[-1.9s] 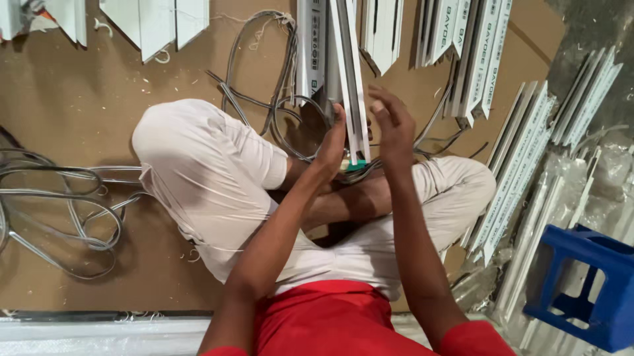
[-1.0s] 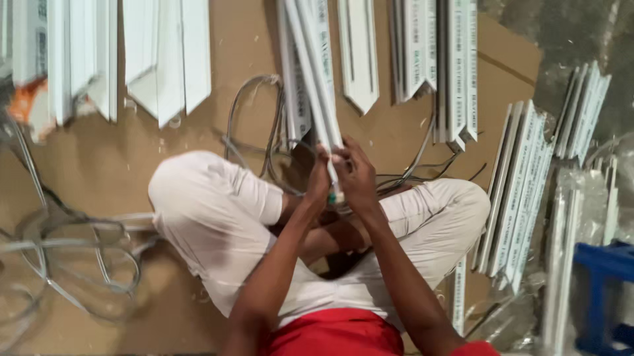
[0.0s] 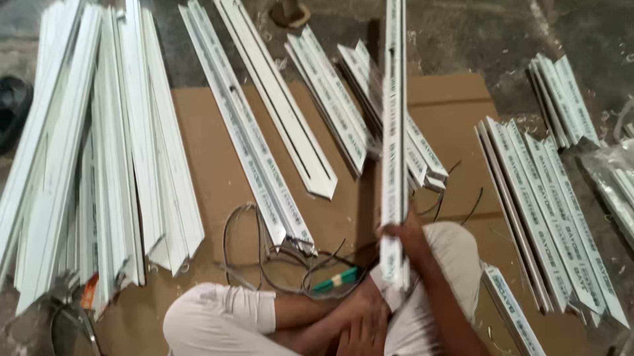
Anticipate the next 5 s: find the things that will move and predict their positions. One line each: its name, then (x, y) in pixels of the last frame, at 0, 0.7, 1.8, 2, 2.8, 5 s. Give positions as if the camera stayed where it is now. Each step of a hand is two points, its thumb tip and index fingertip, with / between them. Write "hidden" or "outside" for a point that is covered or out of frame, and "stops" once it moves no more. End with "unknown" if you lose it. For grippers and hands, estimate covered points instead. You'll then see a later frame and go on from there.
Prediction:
long white PVC profile: (395, 138) (400, 12) hidden hidden hidden hidden
long white PVC profile: (233, 129) (233, 129) (210, 182) (216, 186) (205, 182) (175, 179)
grey weatherseal strip: (389, 208) (389, 208) (389, 208) (389, 208) (397, 208) (290, 180)
left hand: (385, 336)/(369, 297) (335, 302)/(331, 289) (279, 222)/(276, 225) (266, 206)/(258, 210) (239, 197)/(259, 199) (233, 211)/(258, 213)
right hand: (386, 225)/(396, 194) (387, 115)/(390, 92) (290, 235)/(300, 236) (277, 238)/(292, 240) (385, 172)/(392, 172) (225, 107)/(236, 109)

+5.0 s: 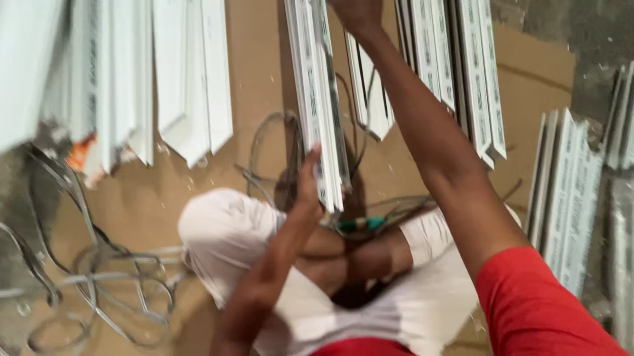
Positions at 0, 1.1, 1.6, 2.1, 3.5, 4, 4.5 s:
long white PVC profile: (314, 94) (324, 85) (314, 110) (320, 141) (327, 148) (319, 125) (322, 124)
grey weatherseal strip: (365, 124) (447, 122) (391, 203) (356, 217) (350, 233) (352, 222) (346, 219)
right hand: outside/(338, 2) (615, 22)/(576, 56) (369, 205)/(368, 185) (334, 224)/(341, 228) (344, 190)/(366, 163) (332, 75)/(343, 66) (334, 119)/(356, 85)

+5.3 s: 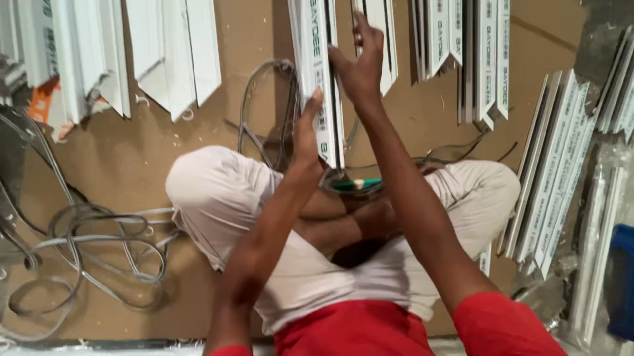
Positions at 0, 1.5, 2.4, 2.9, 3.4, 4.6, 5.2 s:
long white PVC profile: (320, 74) (317, 92) (321, 25) (331, 13) (331, 20) (316, 64) (320, 49)
grey weatherseal strip: (337, 163) (377, 238) (347, 188) (323, 129) (343, 124) (325, 99) (330, 79)
left hand: (317, 93)/(334, 106) (309, 87)/(339, 95) (313, 108)/(331, 104) (313, 101)/(336, 116) (312, 114)/(335, 114) (303, 93)/(328, 100) (311, 101)/(331, 106)
right hand: (331, 49)/(356, 9) (533, 305)/(527, 281) (362, 181)/(346, 172) (345, 28)/(327, 26) (352, 175)/(346, 162) (335, 106)/(327, 111) (344, 98)/(331, 101)

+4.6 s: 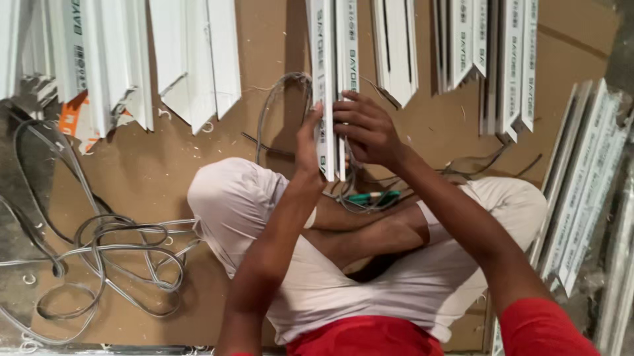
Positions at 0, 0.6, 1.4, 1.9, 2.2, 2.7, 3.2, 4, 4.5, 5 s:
long white PVC profile: (327, 81) (330, 68) (326, 105) (332, 116) (335, 124) (338, 131) (340, 134) (344, 138) (345, 133) (347, 132)
grey weatherseal strip: (336, 114) (341, 94) (331, 112) hidden hidden hidden hidden hidden hidden hidden
grey weatherseal strip: (355, 188) (355, 188) (354, 189) (340, 214) (338, 225) (339, 224) (339, 224) (387, 213) (352, 230) (335, 207)
left hand: (315, 109)/(339, 115) (323, 116)/(343, 120) (319, 117)/(335, 116) (317, 111)/(352, 126) (319, 112)/(356, 128) (324, 116)/(360, 132) stops
right hand: (346, 120)/(338, 125) (355, 112)/(342, 116) (369, 143)/(375, 145) (352, 193)/(352, 186) (345, 199)/(340, 196) (348, 201)/(344, 196) (347, 201)/(342, 197) (452, 197)/(443, 194) (407, 222)/(398, 212) (332, 234)/(347, 191)

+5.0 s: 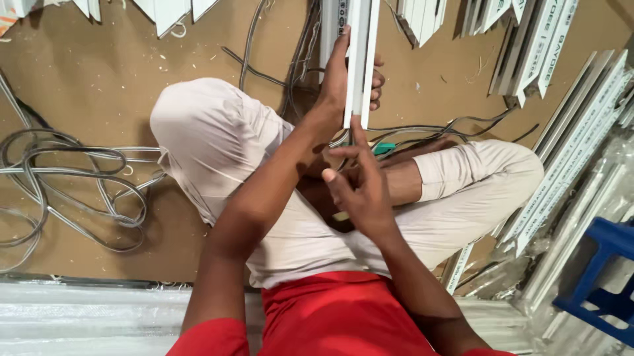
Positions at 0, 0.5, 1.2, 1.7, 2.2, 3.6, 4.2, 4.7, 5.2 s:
long white PVC profile: (362, 57) (360, 45) (382, 29) (399, 34) (400, 23) outside outside outside outside
grey weatherseal strip: (342, 143) (379, 133) (408, 170) (375, 199) (357, 213) (393, 33) (380, 91) outside outside
left hand: (343, 30)/(379, 64) (340, 26)/(374, 60) (363, 4)/(412, 19) (374, 8)/(424, 18) (374, 12)/(426, 22) (374, 64)/(406, 72) (379, 49)/(404, 58) (382, 70)/(400, 60) (377, 43)/(400, 62)
right hand: (328, 174)/(351, 129) outside (481, 247)/(486, 241) (453, 287)/(457, 250) (344, 160)/(371, 145) (335, 97)/(376, 52) outside (341, 51)/(389, 16) outside

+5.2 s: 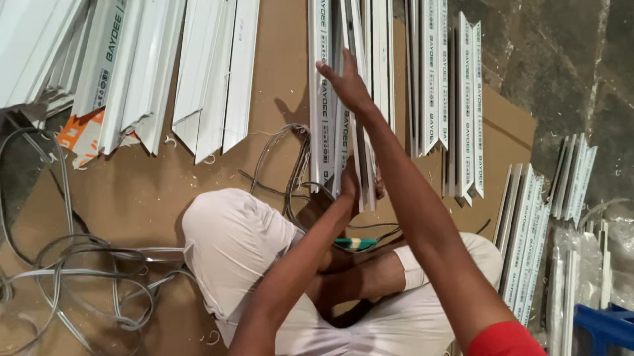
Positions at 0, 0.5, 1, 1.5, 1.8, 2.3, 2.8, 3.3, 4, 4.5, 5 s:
long white PVC profile: (360, 99) (346, 107) (385, 114) (533, 109) (613, 22) hidden hidden hidden hidden hidden hidden
grey weatherseal strip: (362, 114) (348, 135) hidden hidden hidden hidden hidden hidden hidden hidden hidden
long looped grey weatherseal strip: (279, 168) (279, 168) (279, 168) (279, 168) (279, 168) (279, 168) (279, 168) (300, 185) (360, 167) (373, 226) (313, 236)
left hand: (358, 151)/(377, 162) (337, 137)/(359, 149) (378, 235)/(354, 210) (401, 271)/(403, 242) (381, 246)/(381, 223) (340, 193)/(331, 178) (318, 156)/(292, 151) (316, 170)/(303, 174) (321, 162)/(314, 164) (418, 231)/(419, 224) (393, 343)/(404, 331)
right hand: (321, 66)/(347, 51) (325, 85)/(340, 72) (362, 183)/(360, 169) (485, 162)/(494, 147) (621, 50)/outside (481, 167)/(492, 159) (425, 164)/(426, 157) (337, 203)/(342, 189) (427, 194)/(422, 198) (425, 242)/(424, 193) (323, 251)/(319, 237)

